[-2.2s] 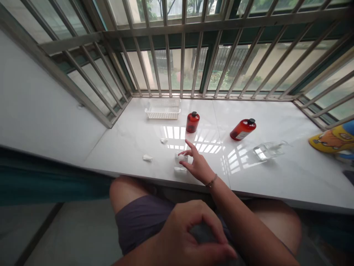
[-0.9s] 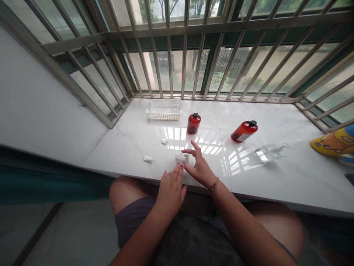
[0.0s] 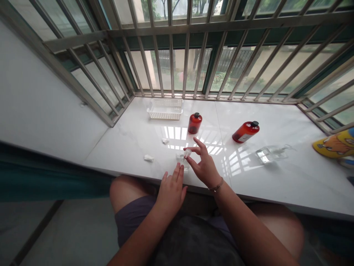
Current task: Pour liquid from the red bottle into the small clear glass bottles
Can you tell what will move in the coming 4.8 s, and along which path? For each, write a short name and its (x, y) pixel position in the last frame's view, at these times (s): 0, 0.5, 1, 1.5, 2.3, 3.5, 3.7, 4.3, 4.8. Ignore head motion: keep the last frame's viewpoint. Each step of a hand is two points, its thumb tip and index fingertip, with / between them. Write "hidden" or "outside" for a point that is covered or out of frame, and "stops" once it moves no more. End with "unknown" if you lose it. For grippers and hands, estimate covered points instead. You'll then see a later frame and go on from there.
white pump dispenser top: (186, 154) (190, 153) (188, 154) (186, 156) (192, 153) (188, 156) (192, 155) (196, 152) (200, 150)
right hand: (187, 157)/(194, 138) (192, 156)/(194, 142) (188, 157)/(189, 146) (186, 159)/(189, 144) (190, 155)/(199, 143) (186, 159)/(193, 148) (190, 157)/(199, 147) (194, 152)/(203, 143) (201, 149)/(207, 144)

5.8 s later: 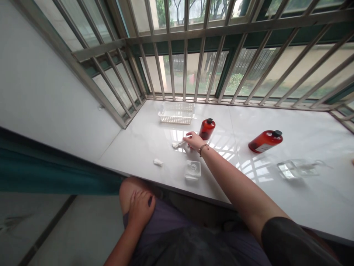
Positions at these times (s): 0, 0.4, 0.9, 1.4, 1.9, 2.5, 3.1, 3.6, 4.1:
red bottle: (207, 129) (207, 129) (206, 130) (215, 140) (234, 183) (231, 185) stops
black bottle cap: (210, 120) (210, 120) (209, 121) (221, 131) (244, 180) (238, 184) stops
left hand: (152, 197)/(153, 198) (153, 196)/(154, 198) (152, 196)/(153, 198) (158, 194)/(159, 198) (202, 214)/(206, 214) (235, 193)/(235, 174) stops
right hand: (184, 137)/(185, 136) (184, 138)/(186, 135) (206, 123)/(205, 119) (218, 134)/(217, 132) (236, 181)/(236, 176) (237, 187)/(237, 178) (237, 187)/(241, 174) (240, 189)/(245, 177) (239, 187)/(244, 175)

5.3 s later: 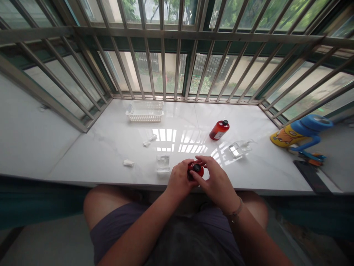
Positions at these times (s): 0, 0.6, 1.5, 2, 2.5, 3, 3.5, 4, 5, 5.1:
red bottle: (195, 171) (195, 170) (195, 170) (195, 170) (195, 171) (194, 171) (195, 171) (195, 171) (147, 187) (144, 185)
black bottle cap: (197, 168) (196, 167) (197, 167) (197, 167) (197, 167) (198, 164) (212, 158) (221, 158) stops
left hand: (198, 178)/(195, 162) (198, 178)/(195, 162) (198, 178)/(194, 162) (198, 178)/(194, 162) (200, 179)/(194, 162) (202, 180)/(194, 162) (203, 182)/(194, 162) (202, 181)/(193, 161) (154, 193)/(143, 173) (152, 189)/(140, 170)
right hand: (197, 170)/(196, 158) (197, 170)/(197, 159) (198, 170)/(196, 162) (197, 169)/(197, 162) (200, 171)/(197, 161) (197, 167)/(199, 161) (214, 154)/(214, 157) (222, 154)/(222, 157) (164, 175)/(166, 154) (164, 173)/(165, 154)

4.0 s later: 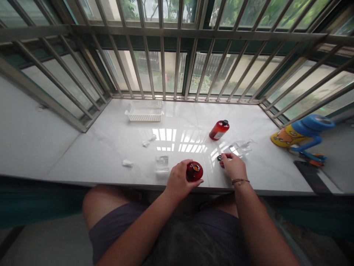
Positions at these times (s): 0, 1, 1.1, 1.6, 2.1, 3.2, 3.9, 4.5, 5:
square clear glass bottle: (162, 166) (162, 166) (163, 165) (178, 169) (194, 166) (192, 165) (194, 165) (200, 174) (201, 175)
red bottle: (194, 171) (145, 188) (142, 186) (152, 177) (165, 173) (173, 173) stops
left hand: (201, 182)/(192, 162) (152, 194)/(141, 174) (151, 189)/(138, 171) (160, 181)/(147, 167) (172, 181)/(159, 163) (177, 184)/(173, 161) (179, 184)/(173, 161) (178, 186)/(173, 160) (177, 188)/(174, 161)
right hand: (221, 154)/(222, 157) (163, 175)/(165, 154) (163, 173)/(164, 154) (177, 176)/(182, 162) (189, 174)/(198, 159) (194, 171)/(195, 158) (191, 174)/(197, 157) (201, 181)/(202, 162) (206, 180)/(200, 162)

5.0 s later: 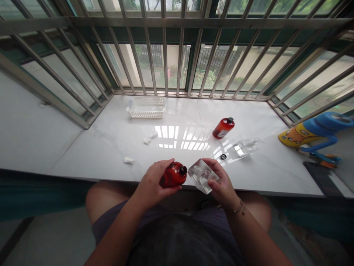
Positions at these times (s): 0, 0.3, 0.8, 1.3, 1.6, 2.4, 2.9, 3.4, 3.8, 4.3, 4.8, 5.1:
right hand: (208, 180)/(202, 161) (205, 180)/(200, 161) (202, 177)/(198, 160) stops

